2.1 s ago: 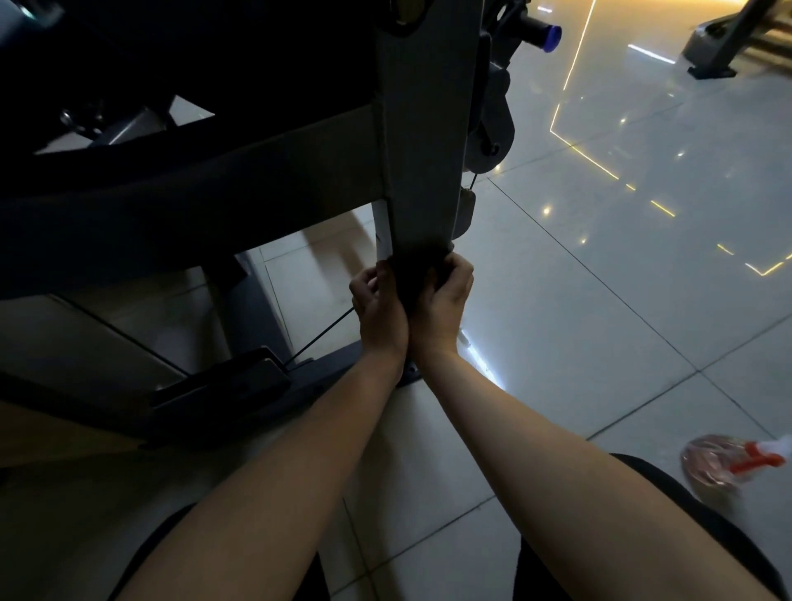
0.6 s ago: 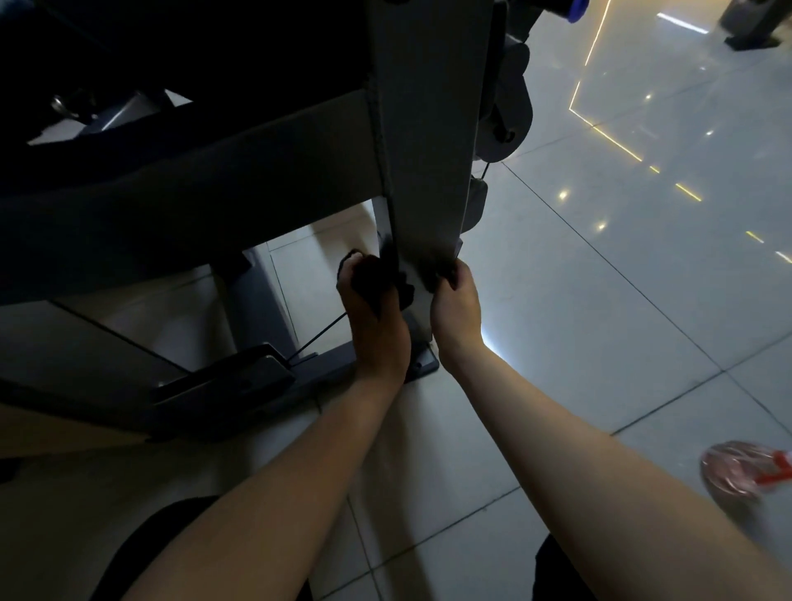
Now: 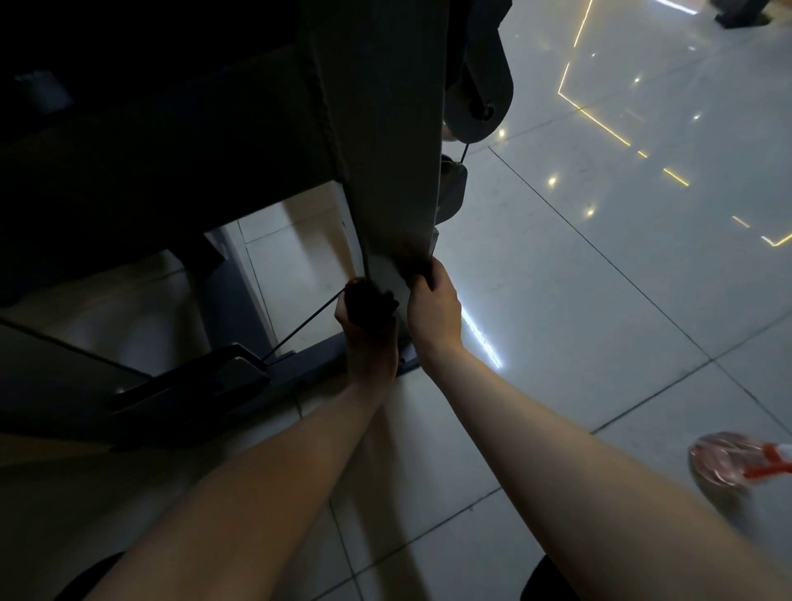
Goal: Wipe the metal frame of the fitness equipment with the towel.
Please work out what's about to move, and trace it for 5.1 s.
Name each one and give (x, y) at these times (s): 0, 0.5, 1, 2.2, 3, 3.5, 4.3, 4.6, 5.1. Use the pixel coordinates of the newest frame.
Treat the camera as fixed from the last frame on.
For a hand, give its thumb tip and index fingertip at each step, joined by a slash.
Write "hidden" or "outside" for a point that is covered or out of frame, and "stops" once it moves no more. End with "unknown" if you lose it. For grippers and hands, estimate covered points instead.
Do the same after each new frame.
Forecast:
dark brown towel: (369, 304) (370, 326) (393, 336) (301, 370) (327, 359) (364, 337) (321, 360) (376, 340) (382, 344)
left hand: (387, 320)/(368, 291) (392, 330)/(360, 327) (389, 340)/(393, 327) (286, 391)/(288, 363) (317, 375)/(317, 345) (366, 341)/(363, 319) (322, 375)/(316, 346) (368, 341)/(363, 324) (392, 348)/(369, 330)
right hand: (422, 273)/(416, 252) (421, 298)/(412, 281) (410, 324)/(403, 324) (334, 368)/(334, 352) (357, 359)/(376, 332) (380, 349)/(378, 341) (370, 378)/(370, 354) (408, 372)/(401, 352) (388, 360)/(383, 347)

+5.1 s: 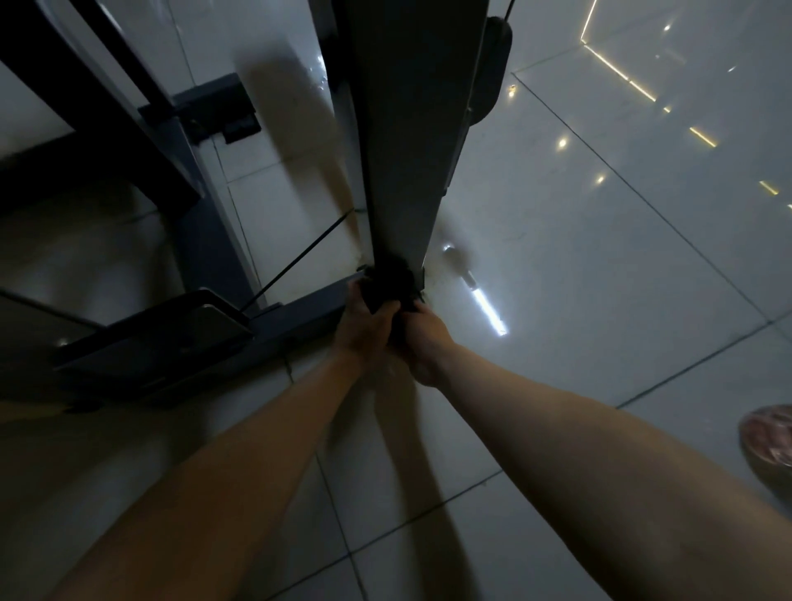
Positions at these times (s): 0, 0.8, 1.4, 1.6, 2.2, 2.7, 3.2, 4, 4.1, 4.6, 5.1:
dark brown towel: (385, 294) (281, 323) (109, 377) (129, 368) (139, 329) (213, 307) (99, 374) outside outside outside outside
left hand: (397, 299)/(369, 277) (279, 335)/(270, 313) (101, 368)/(102, 372) (138, 351)/(125, 373) (149, 331)/(136, 320) (217, 327)/(211, 322) (94, 374)/(70, 371) outside outside outside outside
right hand: (392, 313)/(385, 298) (296, 327)/(293, 317) (187, 335)/(172, 282) (193, 338)/(175, 289) (207, 333)/(174, 293) (231, 332)/(211, 318) (105, 371)/(111, 344) outside outside outside outside

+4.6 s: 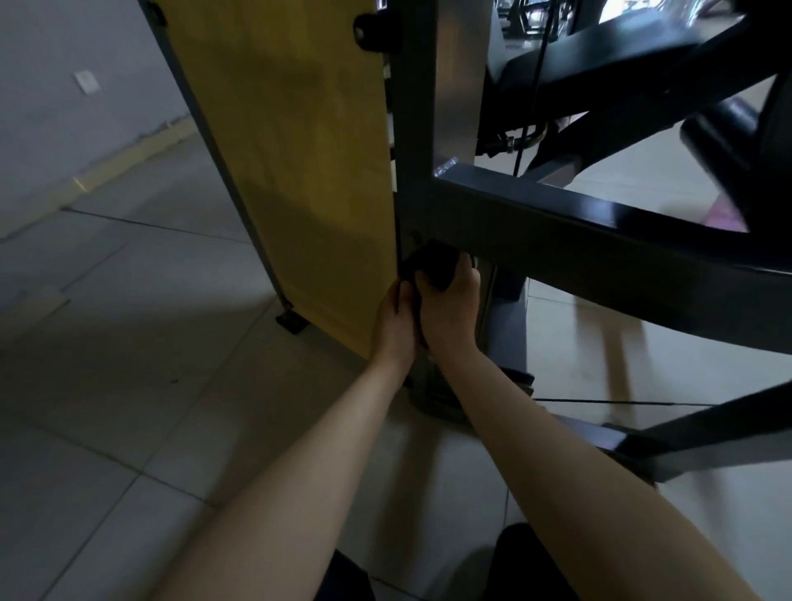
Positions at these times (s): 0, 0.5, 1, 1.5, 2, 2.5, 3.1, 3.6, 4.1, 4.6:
dark brown towel: (434, 266) (433, 292) (438, 271) (444, 324) (429, 284) (444, 338) (438, 353) (448, 326) (450, 336) (439, 353)
left hand: (408, 288)/(420, 278) (412, 290)/(415, 283) (404, 276)/(416, 276) (399, 292)/(405, 282) (408, 291)/(411, 283) (403, 300)/(412, 290) (401, 329)/(403, 317) (407, 327)/(408, 329) (399, 330)/(407, 327) (438, 329)/(446, 341)
right hand: (425, 274)/(444, 256) (412, 304)/(449, 272) (418, 274)/(449, 260) (419, 330)/(452, 308) (442, 269)/(453, 258) (439, 333)/(448, 324) (417, 363)/(445, 340) (438, 326)/(456, 305) (440, 337)/(456, 331) (431, 339)/(425, 329)

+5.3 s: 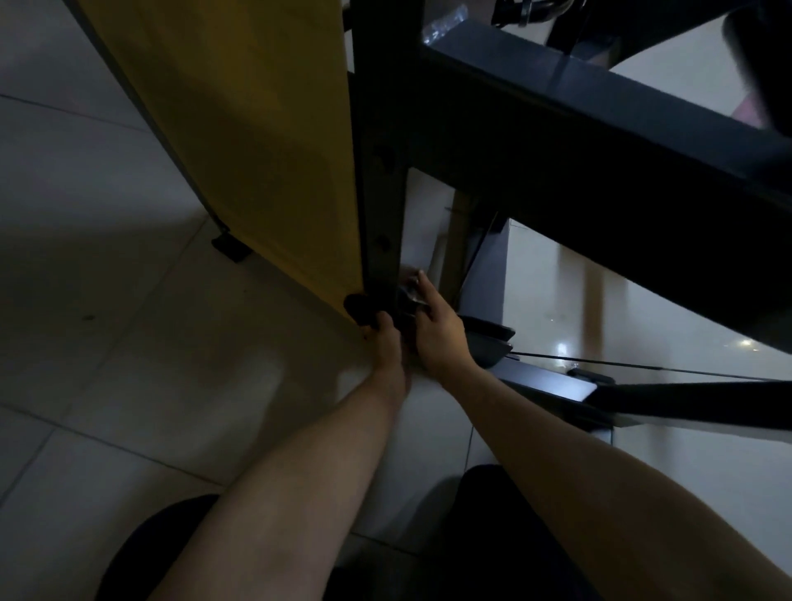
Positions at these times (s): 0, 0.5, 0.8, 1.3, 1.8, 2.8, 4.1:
dark brown towel: (366, 310) (389, 322) (398, 324) (393, 305) hidden hidden hidden
left hand: (384, 301)/(389, 317) (398, 313)/(409, 319) (389, 285)/(404, 305) (376, 314)/(357, 285) unknown
right hand: (420, 307)/(424, 272) (433, 332)/(423, 306) (424, 324)/(409, 322) (400, 315)/(410, 298) unknown

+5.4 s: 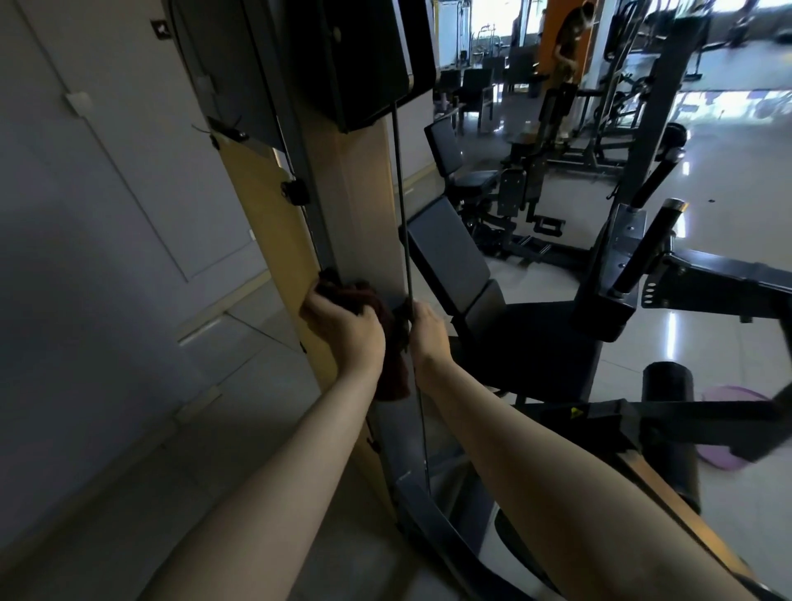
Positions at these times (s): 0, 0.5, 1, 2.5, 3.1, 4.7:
dark brown towel: (375, 328) (381, 374) (387, 411) (361, 340) (343, 342) (384, 459)
right hand: (407, 304)/(395, 309) (415, 316)/(396, 312) (438, 336)/(432, 337) (383, 335)/(384, 330) (347, 334)/(393, 315) (384, 467)/(407, 451)

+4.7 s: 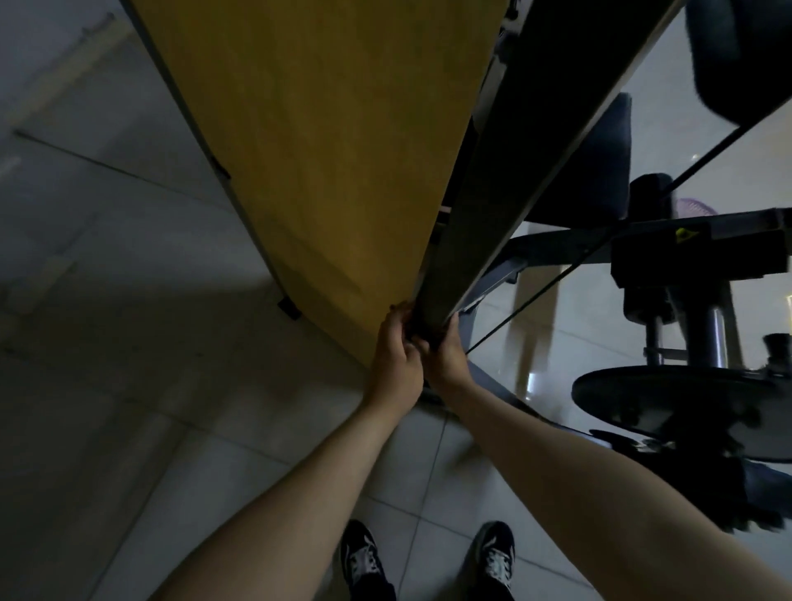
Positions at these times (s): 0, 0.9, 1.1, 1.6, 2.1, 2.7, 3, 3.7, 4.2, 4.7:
dark brown towel: (423, 331) (422, 333) (411, 275) (455, 266) (508, 308) outside outside (616, 262) (260, 291) outside
left hand: (412, 341)/(412, 302) (420, 325)/(406, 320) (410, 265)/(386, 264) (497, 268)/(433, 238) (518, 294)/(487, 277) (592, 88)/(495, 142) (580, 28)/(559, 136) (574, 124)/(524, 156) (271, 231)/(245, 215) outside

